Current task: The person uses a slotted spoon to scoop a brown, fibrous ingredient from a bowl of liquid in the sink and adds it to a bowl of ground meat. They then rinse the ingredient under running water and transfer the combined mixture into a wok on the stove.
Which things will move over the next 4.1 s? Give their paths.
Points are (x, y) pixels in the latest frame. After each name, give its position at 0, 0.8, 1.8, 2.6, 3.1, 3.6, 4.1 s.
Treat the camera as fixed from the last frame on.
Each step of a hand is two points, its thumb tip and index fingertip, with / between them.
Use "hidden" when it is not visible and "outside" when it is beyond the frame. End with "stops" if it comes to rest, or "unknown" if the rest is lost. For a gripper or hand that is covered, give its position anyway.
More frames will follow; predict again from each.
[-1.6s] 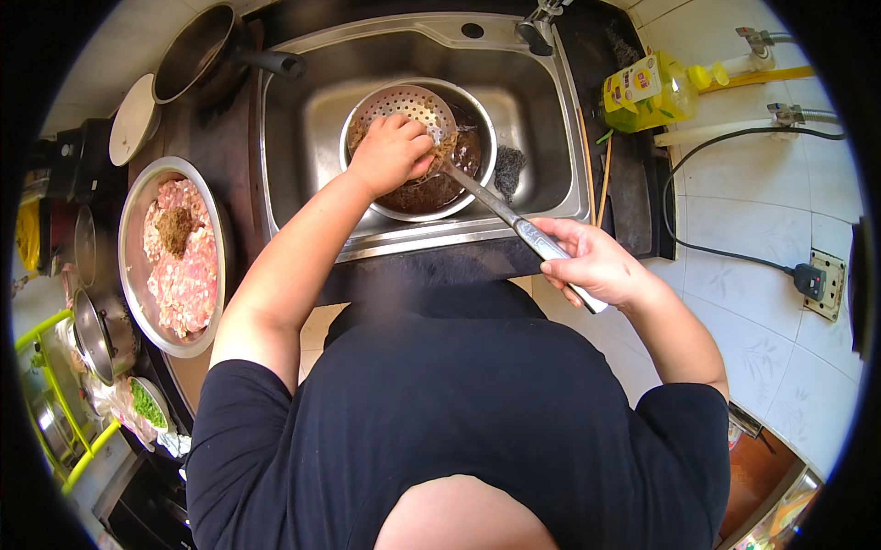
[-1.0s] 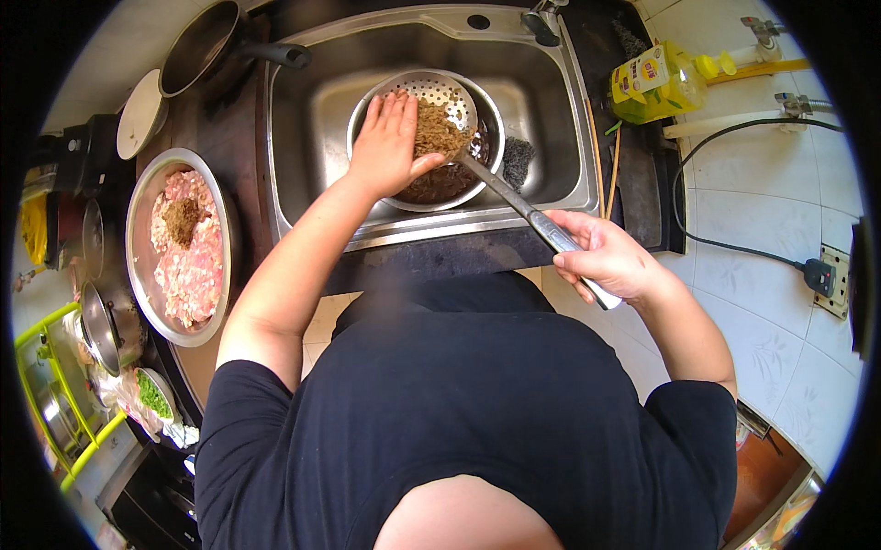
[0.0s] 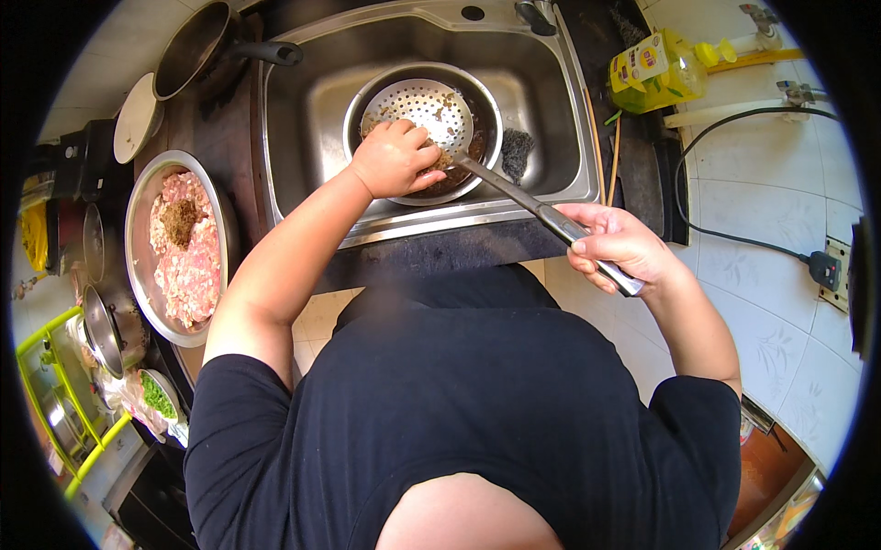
metal slotted spoon: (476, 168) (486, 173) (468, 170) (474, 153) (461, 136) stops
clump of brown fibrous ingredient: (413, 148) hidden (427, 160) (402, 125) (433, 121) hidden hidden
left hand: (434, 172)/(429, 155) (431, 163)/(419, 158) (441, 169)/(440, 151) (385, 91)/(406, 98) (410, 77)/(435, 84) (387, 45)/(409, 37) (383, 27)/(403, 33)
right hand: (577, 247)/(546, 218) (578, 241)/(546, 219) (554, 257)/(527, 222) (532, 208)/(512, 190) (482, 89)/(465, 75) (369, 70)/(365, 50) (381, 55)/(365, 26)

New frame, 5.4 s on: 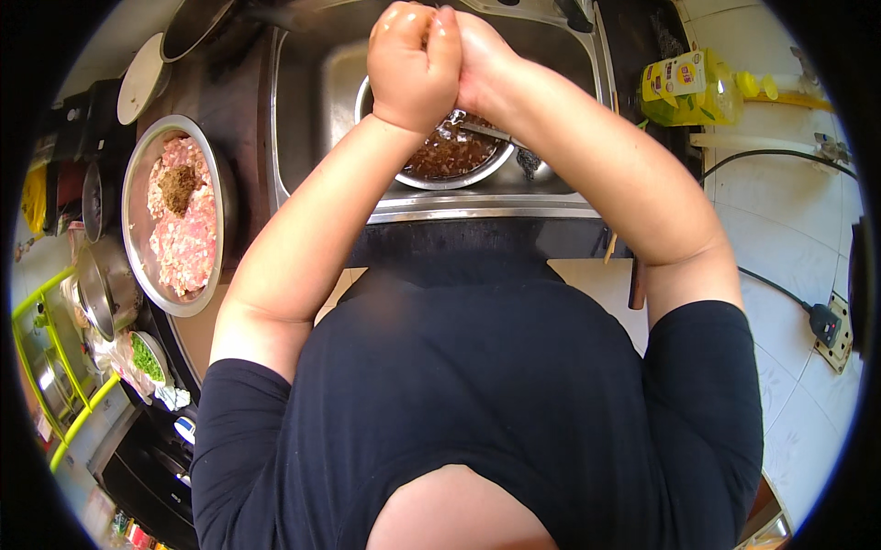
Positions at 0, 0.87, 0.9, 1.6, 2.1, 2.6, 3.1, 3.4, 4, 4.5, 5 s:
metal slotted spoon: (482, 131) (482, 131) (482, 131) (482, 131) (482, 131) (482, 131) (482, 131) (482, 131) (480, 140) (489, 77) (493, 90)
clump of brown fibrous ingredient: hidden hidden hidden hidden (184, 136) (150, 164) stops
left hand: (446, 3)/(440, 24) outside outside (465, 46)/(456, 64) (117, 146)/(126, 134) (140, 202)/(142, 202) (161, 187)/(142, 175) (150, 182)/(167, 172) (364, 142)/(381, 153) (361, 131)/(375, 126) (367, 143)/(382, 140)
right hand: (418, 10)/(395, 23) outside outside (450, 53)/(433, 61) (150, 108)/(154, 132) (155, 177)/(162, 164) (173, 194)/(170, 179) (449, 63)/(449, 66) (535, 183)/(543, 178) (578, 163)/(568, 126) (552, 151)/(547, 121)

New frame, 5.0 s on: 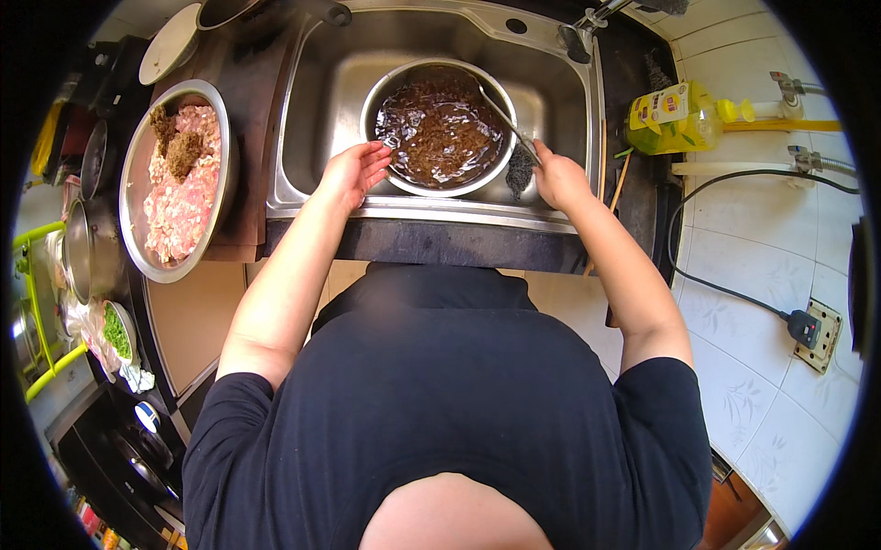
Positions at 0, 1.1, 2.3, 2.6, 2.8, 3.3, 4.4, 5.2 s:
metal slotted spoon: (493, 106) (474, 171) (487, 164) (466, 175) (464, 172) (499, 132) (471, 178) (474, 174)
clump of brown fibrous ingredient: hidden (429, 140) (448, 140) (417, 146) (415, 139) (460, 102) (424, 139) (439, 125)
left hand: (368, 144)/(382, 144) (359, 147)/(371, 147) (362, 150)/(373, 149) (360, 150)/(371, 149) (362, 150)/(370, 149) (360, 149)/(371, 148) (364, 147)/(373, 146) (440, 147)/(451, 107)
right hand: (541, 171)/(539, 143) (535, 221)/(531, 221) (543, 213)/(537, 202) (519, 216)/(508, 207) (519, 214)/(507, 207) (542, 191)/(534, 175) (532, 238)/(516, 223) (550, 274)/(528, 243)

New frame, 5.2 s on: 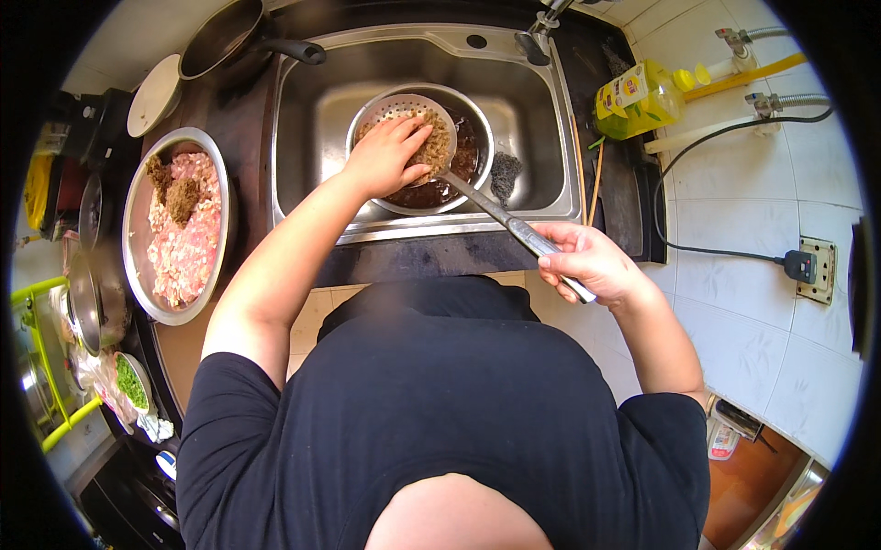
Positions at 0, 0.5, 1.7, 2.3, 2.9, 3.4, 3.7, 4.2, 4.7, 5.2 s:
metal slotted spoon: (458, 183) (461, 176) (465, 175) (474, 175) (471, 159) (481, 134) (475, 157) (446, 192) (468, 154) (447, 154)
clump of brown fibrous ingredient: (420, 144) (391, 140) (411, 148) (402, 140) (396, 110) (350, 138) (339, 154) (339, 158) stops
left hand: (423, 167)/(428, 128) (432, 166)/(433, 151) (437, 166)/(446, 142) (437, 161)/(419, 160) (397, 82)/(402, 102) (334, 119)/(341, 118) (321, 137)/(329, 135) (321, 142)/(329, 139) (318, 147)/(326, 145) (318, 149)/(328, 146)
right hand: (543, 263)/(519, 239) (548, 260)/(525, 237) (553, 263)/(528, 241) (571, 249)/(543, 232) (540, 246)/(524, 216) (534, 196)/(525, 165) (530, 220)/(521, 201) (501, 230)/(490, 225) (513, 210)/(507, 193) (493, 211)/(486, 202)

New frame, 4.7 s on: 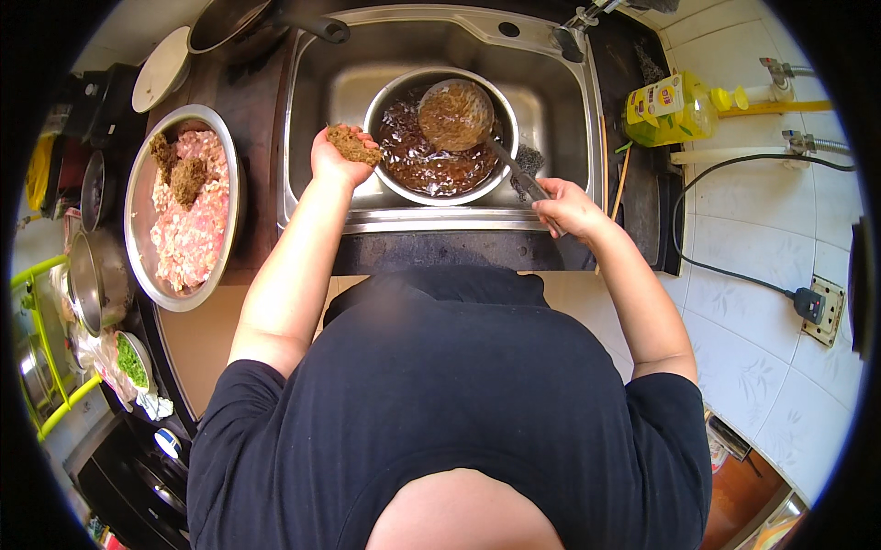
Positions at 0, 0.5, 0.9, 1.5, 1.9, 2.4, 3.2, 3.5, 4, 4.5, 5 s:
metal slotted spoon: (493, 146) (471, 145) (464, 183) (489, 136) (490, 164) (477, 177) (494, 177) (495, 175) (499, 179) stops
clump of brown fibrous ingredient: (354, 146) (355, 145) (356, 140) (358, 138) (360, 138) (428, 121) (455, 131) (452, 146) (456, 144) (447, 152) (453, 156)
left hand: (335, 128)/(344, 126) (334, 130)/(345, 128) (335, 126)/(347, 122) (336, 124)/(353, 118) (336, 120)/(360, 108) (452, 132)/(450, 115) (466, 133)/(475, 104) (454, 156)/(465, 136) (448, 138)/(449, 108) (456, 163)/(465, 148) (454, 178)/(460, 151)
right hand: (534, 209)/(529, 190) (514, 208)/(507, 198) (516, 227)/(509, 224) (563, 249)/(552, 214) (549, 260)/(535, 233) (546, 277)/(526, 246) (561, 284)/(541, 256) (564, 282)/(546, 260) (566, 279)/(546, 254) (567, 280)/(548, 260) (581, 293)/(554, 256)

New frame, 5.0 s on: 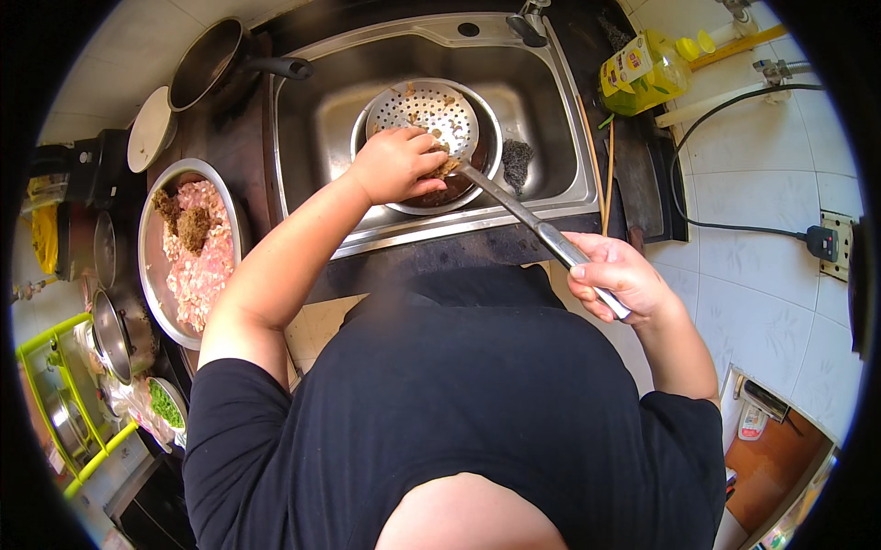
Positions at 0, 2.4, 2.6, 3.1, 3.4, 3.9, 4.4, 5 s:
metal slotted spoon: (478, 177) (482, 228) (484, 228) (489, 225) (489, 215) (480, 211) (484, 229) (507, 250)
clump of brown fibrous ingredient: (435, 164) hidden hidden hidden hidden (424, 180) (441, 182) (452, 214)
left hand: (440, 184)/(441, 158) (443, 207)/(434, 205) (445, 205)/(432, 205) (441, 201)/(426, 203) (446, 192)/(431, 192) (449, 173)/(417, 160) (457, 171)/(456, 162) (465, 233)/(462, 214)
right hand: (576, 273)/(546, 242) (557, 305)/(532, 287) (557, 305)/(531, 287) (554, 306)/(527, 286) (545, 296)/(517, 272) (543, 295)/(518, 271) (553, 311)/(530, 288) (590, 338)/(560, 306)

